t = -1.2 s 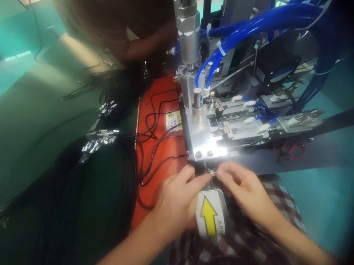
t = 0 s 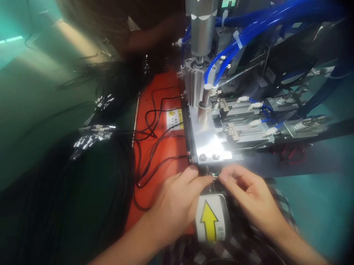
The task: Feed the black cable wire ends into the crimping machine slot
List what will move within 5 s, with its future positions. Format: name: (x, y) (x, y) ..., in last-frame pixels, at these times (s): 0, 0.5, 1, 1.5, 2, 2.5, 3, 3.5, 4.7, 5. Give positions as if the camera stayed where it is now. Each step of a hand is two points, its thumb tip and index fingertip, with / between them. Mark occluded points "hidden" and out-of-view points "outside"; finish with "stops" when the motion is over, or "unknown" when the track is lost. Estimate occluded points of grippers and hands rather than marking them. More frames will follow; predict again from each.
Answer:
right hand: (220, 174)/(221, 183) (221, 175)/(223, 184) (221, 174)/(223, 185) (219, 173)/(218, 177) (221, 172)/(219, 173) (223, 175)/(221, 179) (222, 174)/(219, 179) (221, 174)/(219, 180) (220, 171)/(220, 179) (224, 174)/(219, 172)

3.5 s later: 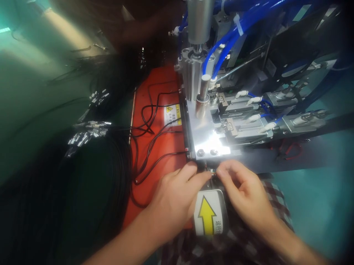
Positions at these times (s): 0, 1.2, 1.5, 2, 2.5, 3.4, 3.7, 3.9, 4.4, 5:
left hand: (202, 184)/(212, 176) (202, 184)/(212, 175) (202, 184)/(213, 175) (202, 184)/(210, 176) (201, 184)/(211, 176) (200, 181)/(211, 176) (195, 182)/(208, 175) stops
right hand: (219, 170)/(217, 176) (219, 167)/(218, 175) (222, 170)/(217, 168) (222, 171)/(219, 175) (218, 164)/(218, 175) (220, 167)/(221, 177) (221, 165)/(222, 181) (221, 170)/(222, 180) (223, 166)/(224, 182) (216, 166)/(218, 176)

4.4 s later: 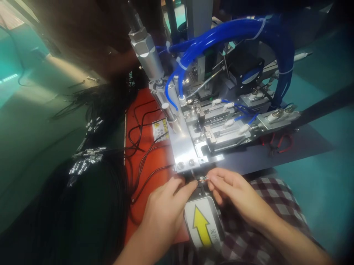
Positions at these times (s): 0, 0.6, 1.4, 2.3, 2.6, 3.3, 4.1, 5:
right hand: (208, 174)/(213, 189) (202, 174)/(207, 184) (202, 175)/(205, 184) (204, 175)/(207, 186) (202, 178)/(207, 186) (202, 174)/(206, 184) (205, 179)/(209, 186) (208, 178)/(208, 179)

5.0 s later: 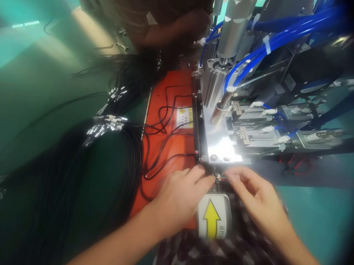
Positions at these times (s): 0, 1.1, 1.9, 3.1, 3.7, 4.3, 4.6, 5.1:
left hand: (200, 183)/(211, 183) (203, 182)/(212, 182) (203, 183)/(212, 181) (204, 183)/(213, 179) stops
right hand: (229, 176)/(225, 178) (229, 183)/(230, 180) (232, 174)/(228, 179) (227, 177)/(226, 182) (228, 178)/(226, 181) (226, 175)/(227, 186) (230, 179)/(229, 181) (230, 179)/(227, 183)

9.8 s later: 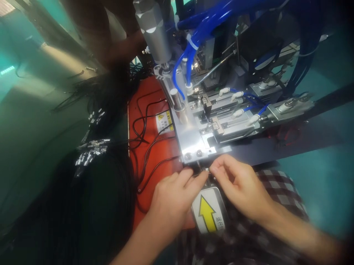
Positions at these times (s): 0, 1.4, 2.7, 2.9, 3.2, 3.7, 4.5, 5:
black cable with stripped wire ends: (208, 172) (209, 171) (208, 172) (208, 173) (208, 173) (208, 173) (189, 181) (185, 182)
left hand: (190, 187)/(204, 173) (191, 189)/(205, 172) (190, 186)/(204, 174) (189, 185)/(202, 174) (189, 185)/(203, 175) (190, 186)/(203, 174) (164, 191)/(174, 186) (159, 212)/(173, 185)
right hand: (213, 169)/(214, 177) (210, 167)/(213, 176) (216, 161)/(214, 173) (209, 166)/(216, 177) (215, 164)/(217, 179) (212, 163)/(217, 177) (209, 169)/(217, 179) (207, 169)/(218, 182)

